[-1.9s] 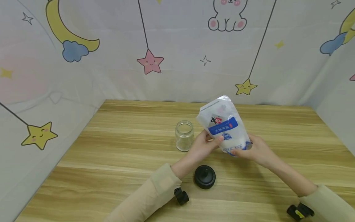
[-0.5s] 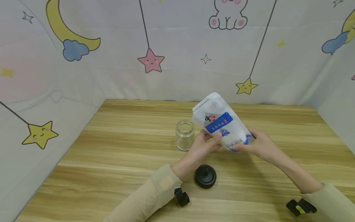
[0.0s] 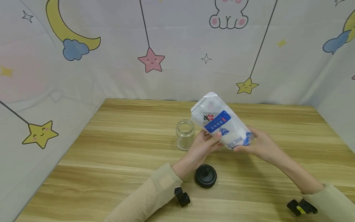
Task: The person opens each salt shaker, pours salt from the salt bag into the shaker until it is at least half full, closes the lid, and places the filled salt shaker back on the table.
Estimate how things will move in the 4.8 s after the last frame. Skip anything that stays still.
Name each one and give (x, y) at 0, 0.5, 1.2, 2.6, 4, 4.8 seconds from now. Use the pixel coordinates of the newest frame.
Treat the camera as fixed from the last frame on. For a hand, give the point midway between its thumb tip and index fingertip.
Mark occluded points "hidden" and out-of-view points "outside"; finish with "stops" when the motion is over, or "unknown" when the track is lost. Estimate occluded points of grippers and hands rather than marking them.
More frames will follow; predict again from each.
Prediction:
left hand: (215, 130) (215, 130) (215, 128) (214, 126) (211, 122) (211, 121)
right hand: (232, 137) (233, 136) (231, 134) (232, 131) (232, 124) (232, 124)

